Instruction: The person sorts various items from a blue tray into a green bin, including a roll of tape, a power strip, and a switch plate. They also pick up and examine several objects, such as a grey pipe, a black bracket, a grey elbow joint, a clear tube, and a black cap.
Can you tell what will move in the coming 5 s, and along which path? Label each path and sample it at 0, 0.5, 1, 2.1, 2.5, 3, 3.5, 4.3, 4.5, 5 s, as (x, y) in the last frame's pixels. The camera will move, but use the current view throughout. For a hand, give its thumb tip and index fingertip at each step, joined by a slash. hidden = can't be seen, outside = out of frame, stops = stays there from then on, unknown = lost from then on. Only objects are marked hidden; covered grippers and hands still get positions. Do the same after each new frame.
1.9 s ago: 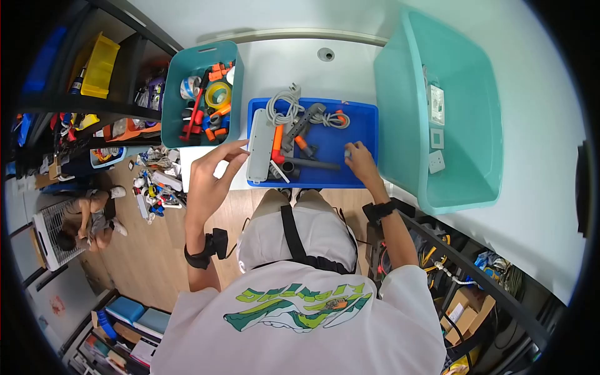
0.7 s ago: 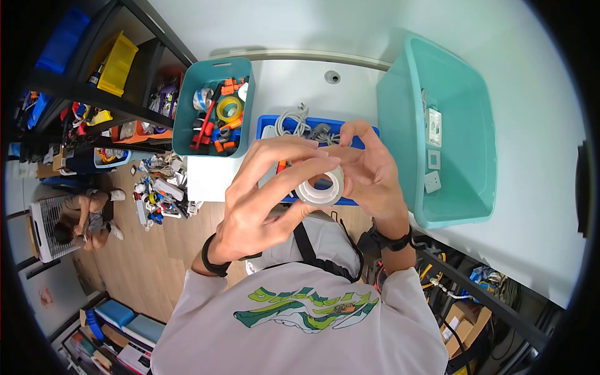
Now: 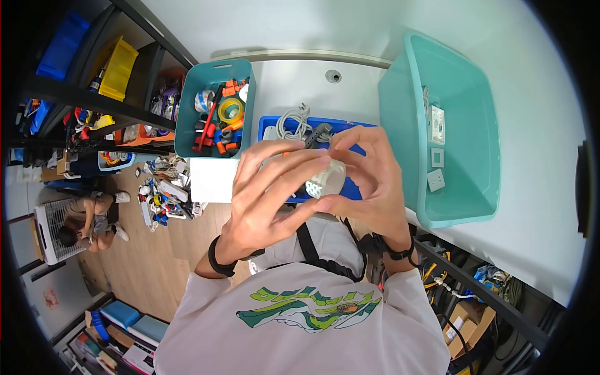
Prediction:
roll of clear tape: (325, 178) (318, 175) (223, 145) (203, 99) hidden hidden hidden hidden hidden hidden
white power strip with coiled grey cord: (321, 137) (321, 137) (321, 137) (321, 137) (321, 137) (325, 141) (332, 154) (422, 162) (480, 197) (472, 181)
left hand: (319, 195)/(319, 159) (324, 191)/(309, 153) (229, 152)/(215, 135) (209, 104)/(200, 97) (201, 138)/(199, 128) (187, 178)/(187, 167) (229, 169)/(229, 155) (308, 137)/(317, 153) (316, 118)/(342, 146) (315, 141)/(336, 106)
right hand: (316, 206)/(340, 139) (325, 200)/(342, 144) (329, 190)/(340, 147) (356, 204)/(366, 181) (339, 158)/(346, 134) (330, 152)/(339, 137) (346, 160)/(356, 156) (381, 184)/(397, 169) (387, 212)/(403, 194) (397, 241)/(393, 231)

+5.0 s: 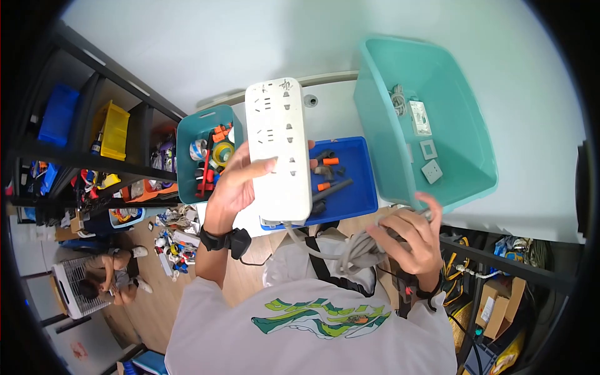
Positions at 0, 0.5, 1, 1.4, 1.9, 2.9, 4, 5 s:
white power strip with coiled grey cord: (279, 152) (303, 175) (293, 164) (298, 161) (336, 165) (405, 96) (413, 184) (420, 173)
left hand: (278, 164)/(295, 131) (302, 214)/(300, 153) (294, 195)/(272, 130) (293, 188)/(271, 129) (340, 229)/(320, 145) (332, 84)/(339, 71) (315, 174)/(282, 153) (283, 173)/(284, 158)
right hand: (382, 235)/(372, 226) (372, 226)/(365, 226) (378, 213)/(362, 226) (380, 210)/(367, 226) (354, 215)/(321, 197) (421, 138)/(382, 89) (428, 188)/(407, 179) (433, 119)/(423, 100)

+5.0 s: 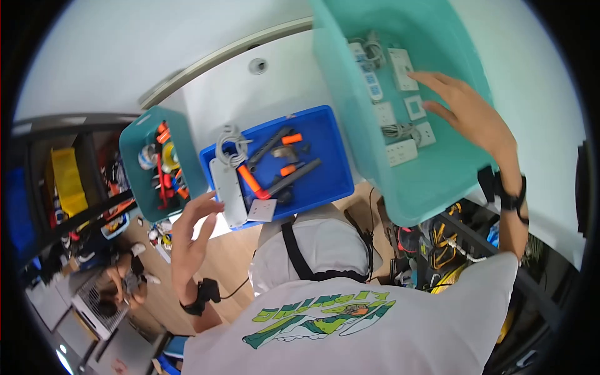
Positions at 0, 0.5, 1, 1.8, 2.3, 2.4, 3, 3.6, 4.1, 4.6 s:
brass metal valve fitting: (286, 154) (286, 154) (286, 154) (282, 159) (257, 171) (242, 193) (210, 283) (174, 272) (162, 205) (173, 206)
left hand: (214, 217)/(212, 193) (245, 187)/(241, 177) (240, 205)/(233, 199) (242, 211)/(236, 200) (241, 214)/(228, 189) (237, 227)/(220, 199) (232, 292)/(193, 260) (198, 269)/(166, 243) (165, 190)/(156, 184) (153, 187)/(142, 180)
right hand: (428, 104)/(413, 74) (340, 217)/(325, 182) (288, 164)/(293, 138) (292, 163)/(285, 142) (267, 177)/(263, 155) (252, 203)/(244, 176) (236, 290)/(220, 249) (237, 274)/(211, 223) (276, 226)/(274, 188) (303, 192)/(310, 163)

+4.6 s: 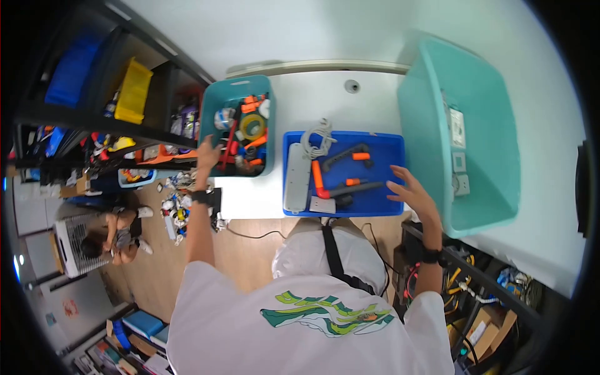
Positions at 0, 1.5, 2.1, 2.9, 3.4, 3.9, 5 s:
small grey plastic cap fitting: (368, 164) (367, 171) (378, 207) (367, 237) (238, 151) hidden hidden
left hand: (220, 145)/(211, 135) (309, 189)/(307, 174) (360, 210)/(361, 189) (347, 216)/(353, 201) (242, 154)/(236, 148) (214, 157)/(209, 152) (224, 154)/(218, 149)
right hand: (389, 183)/(392, 168) (363, 163)/(364, 155) (373, 190)/(367, 169) (350, 247)/(365, 210) (379, 196)/(388, 160) (389, 209)/(396, 179) (369, 172)/(378, 152)

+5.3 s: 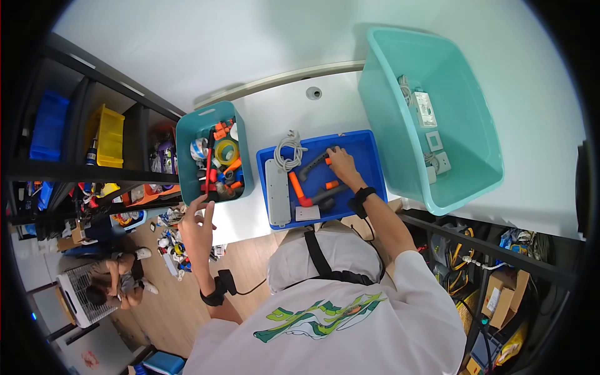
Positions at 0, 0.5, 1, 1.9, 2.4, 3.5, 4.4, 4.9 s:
orange pipe coupling: (329, 160) (332, 163) (327, 191) (281, 202) (186, 160) (206, 132) stops
left hand: (212, 204)/(205, 198) (247, 204)/(240, 193) (325, 212)/(309, 175) (282, 215)/(271, 193) (188, 164)/(181, 159) (183, 132)/(177, 129) (232, 201)/(225, 194) (258, 200)/(251, 193)
right hand: (330, 166)/(329, 153) (333, 167)/(335, 158) (329, 194)/(322, 155) (349, 191)/(362, 154) (379, 183)/(380, 166) (367, 191)/(372, 177) (339, 194)/(334, 178) (341, 191)/(338, 178)

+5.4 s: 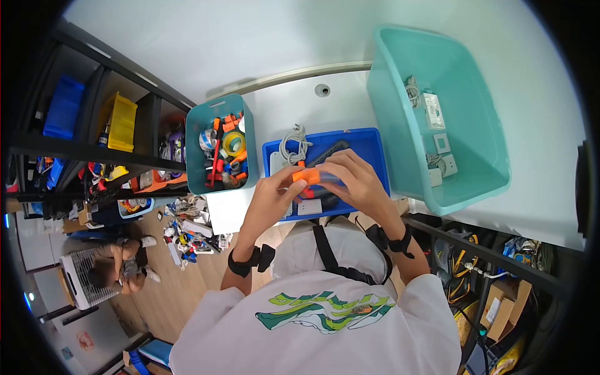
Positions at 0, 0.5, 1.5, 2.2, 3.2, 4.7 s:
orange fitting with clear tube cap: (311, 176) (296, 185) (306, 187) (257, 155) (217, 136) hidden
left hand: (304, 182)/(306, 171) (281, 194)/(273, 176) (285, 198)/(293, 196) (253, 167)/(248, 147) (230, 143)/(224, 142) (238, 197)/(234, 188)
right hand: (324, 185)/(319, 164) (323, 202)/(334, 156) (318, 198)/(328, 161) (323, 183)/(329, 143) (364, 203)/(369, 180) (344, 165)/(343, 155)

